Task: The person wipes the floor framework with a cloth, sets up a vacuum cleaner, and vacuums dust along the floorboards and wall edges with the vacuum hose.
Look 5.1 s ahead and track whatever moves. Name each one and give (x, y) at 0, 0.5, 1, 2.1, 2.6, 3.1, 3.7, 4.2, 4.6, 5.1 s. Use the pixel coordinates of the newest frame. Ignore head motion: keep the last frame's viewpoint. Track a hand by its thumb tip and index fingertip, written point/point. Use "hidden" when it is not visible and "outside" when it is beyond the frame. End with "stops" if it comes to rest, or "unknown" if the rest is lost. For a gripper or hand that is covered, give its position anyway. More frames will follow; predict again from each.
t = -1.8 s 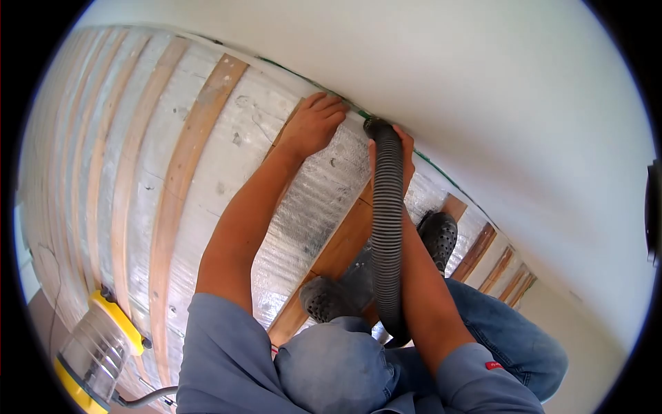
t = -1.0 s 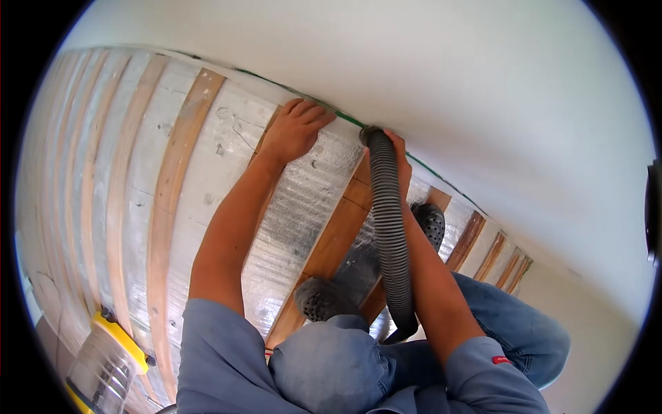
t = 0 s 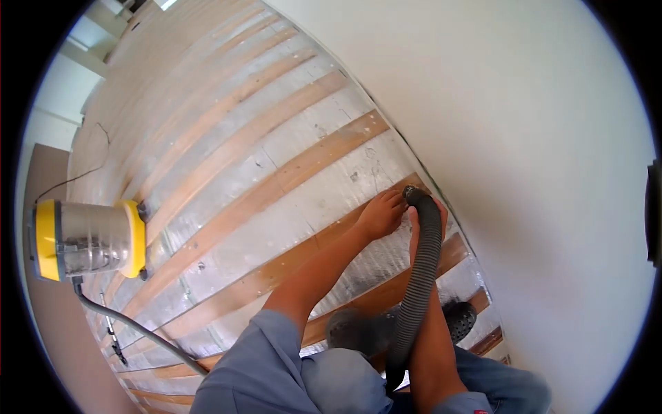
gray ribbed vacuum hose: (421, 279) (337, 268) (336, 257) (385, 160) (354, 141) (366, 154) (375, 178) (364, 160) (363, 162) (373, 174)
left hand: (400, 214)/(409, 204) (275, 321)/(270, 308) (296, 342)/(291, 335) (349, 106)/(355, 101) (348, 105)/(349, 99) stops
right hand: (411, 207)/(432, 197) (332, 184)/(341, 175) (327, 164)/(339, 161) (366, 112)/(378, 97) (353, 73)/(346, 75) (366, 102)/(368, 91) (377, 119)/(388, 113) (365, 104)/(376, 93) (365, 99)/(368, 88) (378, 117)/(386, 106)

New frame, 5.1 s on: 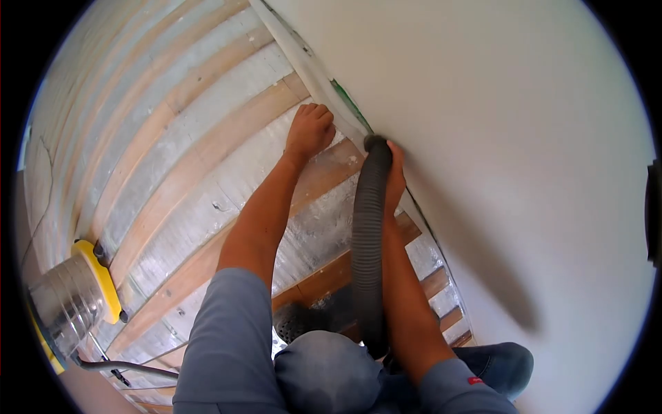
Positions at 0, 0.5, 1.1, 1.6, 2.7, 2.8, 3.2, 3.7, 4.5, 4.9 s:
gray ribbed vacuum hose: (367, 240) (379, 243) (383, 259) (362, 238) (191, 127) (145, 135) (317, 132) (236, 159) (228, 86) (225, 92)
left hand: (330, 125)/(328, 124) (329, 125)/(329, 122) (214, 243)/(212, 238) (182, 291)/(177, 279) (186, 301)/(177, 284) (187, 300)/(177, 283) (185, 293)/(178, 282) (178, 287)/(172, 280) (267, 32)/(275, 26) (250, 46)/(252, 41)
right hand: (374, 158)/(387, 143) (375, 154)/(383, 140) (375, 161)/(378, 150) (279, 163)/(298, 130) unknown

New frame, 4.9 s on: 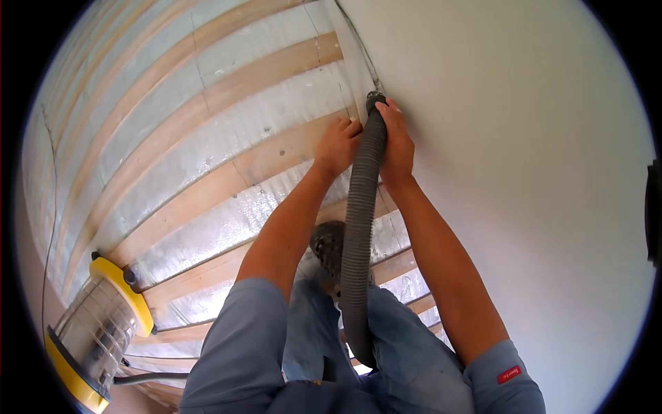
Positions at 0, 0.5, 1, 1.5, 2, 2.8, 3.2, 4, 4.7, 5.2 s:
gray ribbed vacuum hose: (357, 233) (343, 202) (336, 226) (341, 233) (326, 223) (330, 244) (337, 242) (337, 253) (341, 281) (345, 279)
left hand: (363, 144)/(366, 137) (360, 135)/(360, 127) (362, 146)/(365, 136) (364, 146)/(367, 137) (362, 138)/(360, 125) (388, 129)/(391, 108) (388, 128)/(387, 107) (383, 146)/(399, 137) (403, 194)/(418, 190) (407, 185)/(416, 177)
right hand: (376, 128)/(383, 105) (357, 84)/(357, 62) (383, 130)/(391, 108) (384, 139)/(391, 116) (367, 130)/(366, 114) (395, 174)/(403, 153) (394, 172)/(404, 151) (400, 192)/(412, 172) (414, 233)/(431, 216) (415, 230)/(431, 213)

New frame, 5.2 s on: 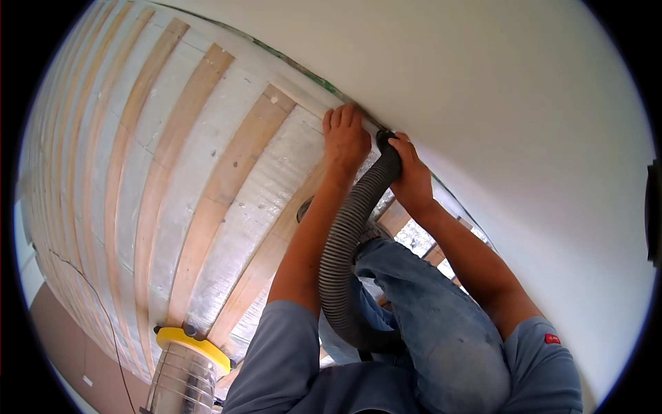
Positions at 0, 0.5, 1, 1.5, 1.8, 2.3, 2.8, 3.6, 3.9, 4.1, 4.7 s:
gray ribbed vacuum hose: (338, 248) (329, 240) (321, 232) (334, 232) (329, 226) (317, 199) (284, 159) (255, 139) (255, 141) (254, 140) (233, 115)
left hand: (359, 126)/(364, 113) (348, 122)/(352, 104) (341, 112)/(341, 91) (343, 127)/(352, 109) (328, 117)/(333, 96) (253, 87)/(256, 62) (226, 60)/(230, 54) (219, 47)/(230, 30) (225, 48)/(240, 35) (222, 50)/(235, 35) (188, 39)/(193, 28)
right hand: (390, 166)/(393, 140) (374, 150)/(373, 126) (359, 139)/(357, 116) (367, 144)/(370, 120) (352, 134)/(352, 109) (302, 105)/(296, 79) (237, 62)/(232, 43) (239, 63)/(233, 41) (240, 65)/(235, 41) (242, 62)/(233, 40) (204, 45)/(199, 25)

